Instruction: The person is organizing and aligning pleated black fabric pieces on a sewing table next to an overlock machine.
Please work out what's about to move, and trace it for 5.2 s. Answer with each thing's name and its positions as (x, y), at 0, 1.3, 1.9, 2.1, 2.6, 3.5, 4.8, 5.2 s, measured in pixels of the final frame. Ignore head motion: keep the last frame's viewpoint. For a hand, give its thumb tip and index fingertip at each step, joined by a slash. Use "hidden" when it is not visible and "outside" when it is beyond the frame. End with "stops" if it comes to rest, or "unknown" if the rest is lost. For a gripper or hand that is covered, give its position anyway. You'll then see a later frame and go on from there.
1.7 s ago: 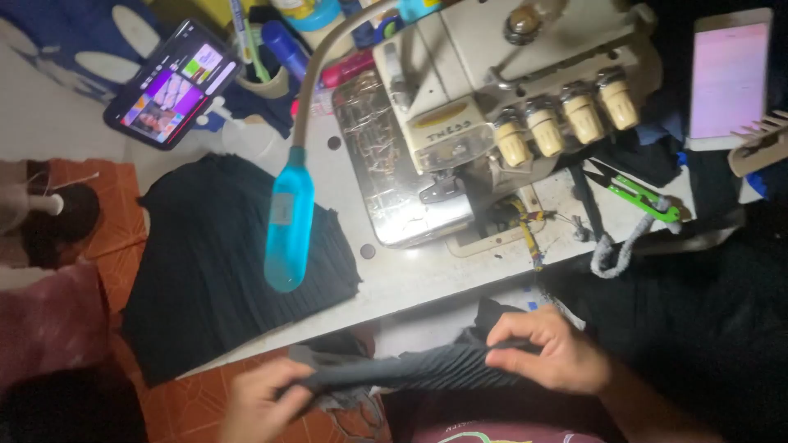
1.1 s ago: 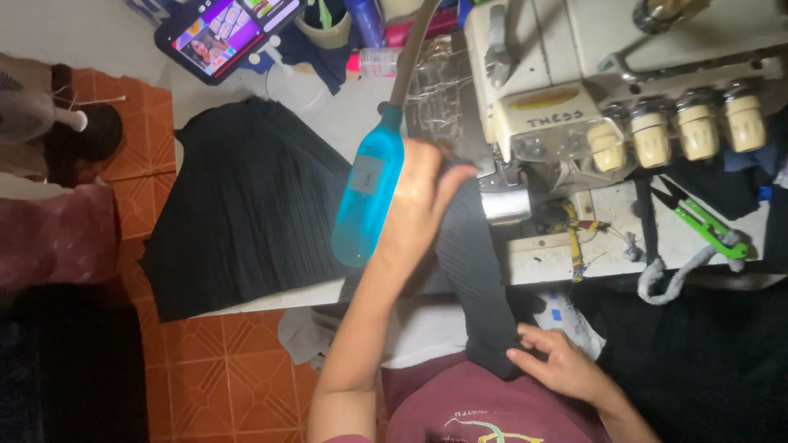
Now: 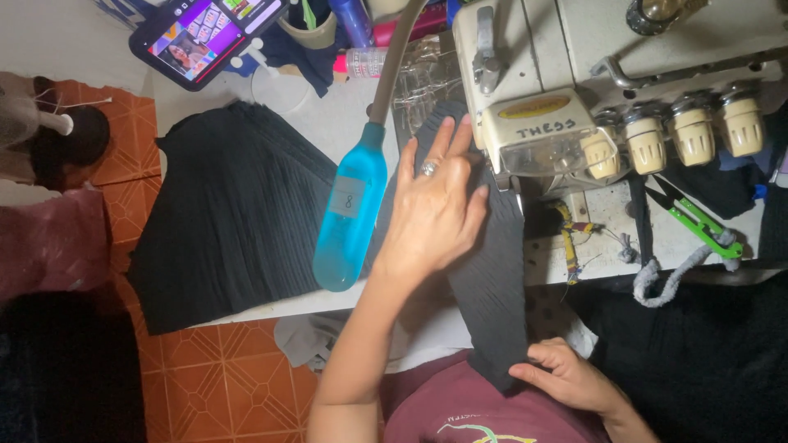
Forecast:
pleated black fabric piece: (489, 262) (451, 189) (468, 209) (466, 199) (463, 200) (441, 133) (415, 173) (439, 188)
left hand: (479, 187)/(469, 176) (389, 123)/(381, 151) (480, 247)/(458, 252) (474, 224)/(440, 240) (457, 120)/(440, 116) (399, 2)/(377, 2) (510, 248)/(519, 204) (471, 189)/(461, 161)
right hand: (509, 369)/(545, 377) (522, 257)/(562, 282) (526, 317)/(523, 318) (521, 318)/(524, 307) (514, 301)/(520, 274) (493, 240)/(491, 207) (532, 269)/(537, 243) (512, 248)/(520, 265)

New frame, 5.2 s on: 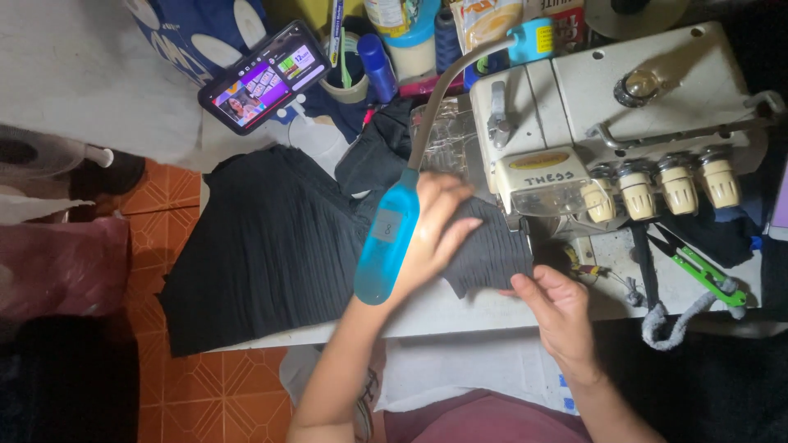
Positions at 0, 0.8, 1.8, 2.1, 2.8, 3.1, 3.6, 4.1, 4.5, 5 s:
pleated black fabric piece: (449, 221) (335, 241) (470, 289) (481, 268) (472, 268) (471, 269) (443, 245) (439, 237) (445, 220) (410, 233)
green thread snips with cord: (699, 268) (699, 268) (699, 268) (699, 268) (699, 268) (699, 268) (699, 268) (699, 268) (699, 268) (682, 264)
left hand: (478, 222)/(469, 198) (190, 231)/(176, 230) (499, 262)/(495, 264) (507, 220)/(491, 220) (510, 223)/(491, 218) (498, 220)/(474, 222) (501, 265)/(515, 230) (512, 263)/(504, 248) (496, 229)/(477, 194) (471, 139)/(437, 156)
right hand: (515, 280)/(523, 296) (508, 282)/(506, 284) (503, 282)/(504, 276) (559, 264)/(531, 280) (507, 284)/(505, 284) (499, 290)/(510, 290) (515, 307)/(520, 288) (527, 291)/(522, 273) (527, 261)/(514, 245) (680, 271)/(688, 252)

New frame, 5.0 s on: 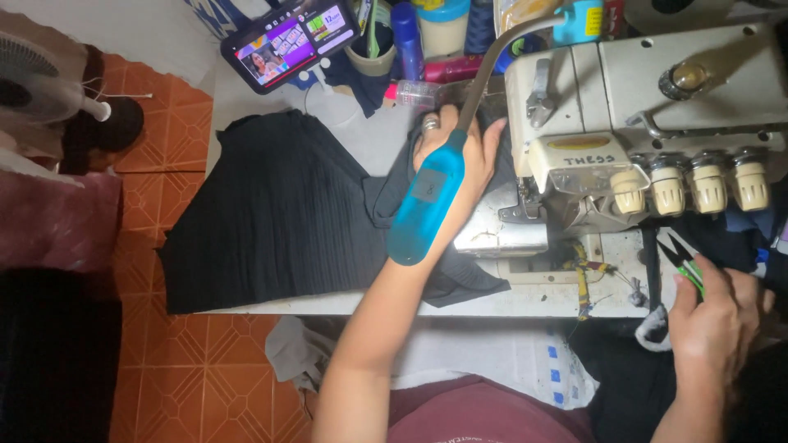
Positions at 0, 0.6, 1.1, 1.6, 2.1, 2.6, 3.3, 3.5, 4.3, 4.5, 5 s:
pleated black fabric piece: (431, 209) (457, 243) (449, 239) (449, 247) (441, 256) (446, 249) (454, 238) (448, 246) (332, 228) (336, 230) (409, 271)
green thread snips with cord: (689, 269) (625, 335) (634, 327) hidden hidden hidden (516, 207) (539, 237) (699, 272) (706, 284) (706, 284)
left hand: (505, 120)/(468, 134) (432, 176)/(424, 175) (435, 165)/(422, 158) (431, 181)/(415, 168) (432, 192)/(424, 183) (423, 194)/(418, 193) (430, 206)/(420, 194) (419, 195)/(413, 186) (382, 286)/(410, 264) (418, 272)/(426, 278) (508, 220)/(487, 231)
right hand: (688, 276)/(698, 258) (700, 284)/(718, 273) (684, 280)/outside (595, 333)/(590, 330) (563, 338)/(567, 319) (610, 377)/(619, 388) (511, 214)/(525, 215) (535, 241)/(545, 233) (678, 263)/(713, 255) (568, 305)/(582, 278) (504, 344)/(500, 341)

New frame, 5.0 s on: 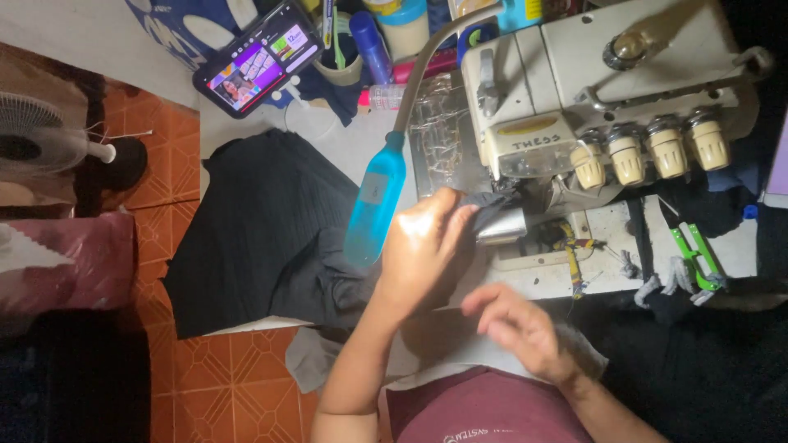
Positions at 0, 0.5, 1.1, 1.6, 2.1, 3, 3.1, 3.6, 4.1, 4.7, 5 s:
pleated black fabric piece: (382, 277) (474, 348) (479, 264) (489, 252) (480, 238) (455, 224) (457, 219) (465, 224) (465, 225) (467, 220) (456, 208)
left hand: (470, 216)/(453, 229) (468, 306)/(484, 289) (476, 206)/(468, 204) (496, 230)/(489, 189) (482, 183)/(470, 139) (408, 81)/(395, 78) (412, 141)/(393, 120) (354, 232)/(352, 229) (414, 246)/(415, 269) (451, 206)/(432, 170) (438, 172)/(416, 147)
right hand: (488, 336)/(485, 334) (520, 312)/(482, 290) (509, 286)/(512, 299) (523, 306)/(505, 294) (521, 307)/(524, 318) (516, 286)/(501, 271) (515, 290)/(502, 276) (521, 300)/(509, 285) (525, 316)/(536, 263) (512, 314)/(512, 282) (516, 290)/(521, 262)

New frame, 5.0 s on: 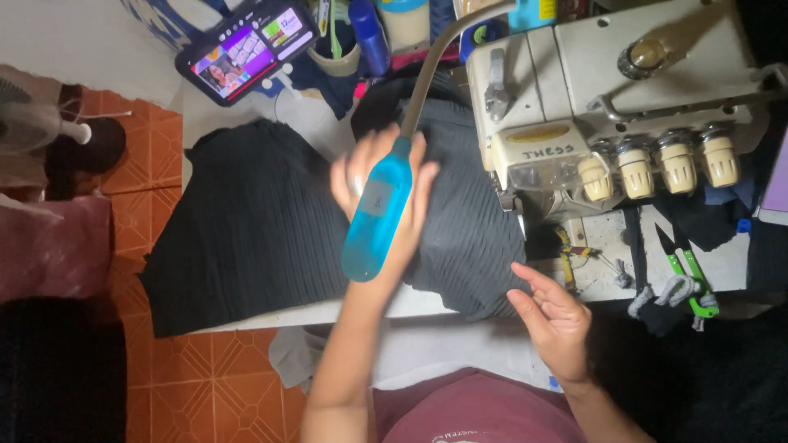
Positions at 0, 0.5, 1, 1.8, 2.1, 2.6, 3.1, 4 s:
pleated black fabric piece: (453, 209) (446, 189) (435, 167) (443, 197) (437, 196) (460, 211) (397, 215) (477, 246)
left hand: (436, 172)/(415, 145) (496, 235)/(487, 188) (475, 177)/(465, 131) (418, 193)/(434, 154) (498, 265)/(514, 227) (463, 211)/(477, 195) (295, 189)/(263, 179) (486, 235)/(474, 230)
right hand: (510, 295)/(516, 266) (515, 267)/(514, 247) (517, 256)/(506, 238) (507, 248)/(477, 258) (505, 252)/(494, 267) (510, 254)/(498, 252) (499, 264)/(494, 258) (496, 268)/(496, 263)

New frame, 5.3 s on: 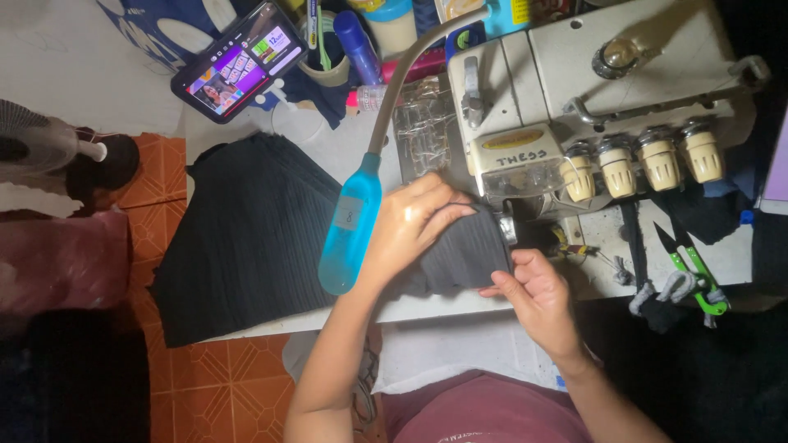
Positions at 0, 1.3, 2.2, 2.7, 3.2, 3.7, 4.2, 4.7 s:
pleated black fabric piece: (458, 250) (441, 220) (427, 177) (425, 227) (411, 241) (415, 334) (435, 370) outside
green thread snips with cord: (688, 263) (688, 263) (684, 275) (502, 256) (521, 271) (670, 263) stops
left hand: (474, 208)/(465, 206) (487, 238)/(468, 209) (405, 181)/(409, 160) (396, 231)/(383, 197) (435, 269)/(414, 250) (468, 358)/(471, 352) (352, 399)/(373, 391) outside/(226, 442)
right hand: (500, 278)/(497, 267) (508, 258)/(503, 285) (675, 281)/(693, 263) (505, 269)/(525, 236) (523, 269)/(529, 250) (575, 328)/(586, 259) (518, 249)/(519, 243) outside

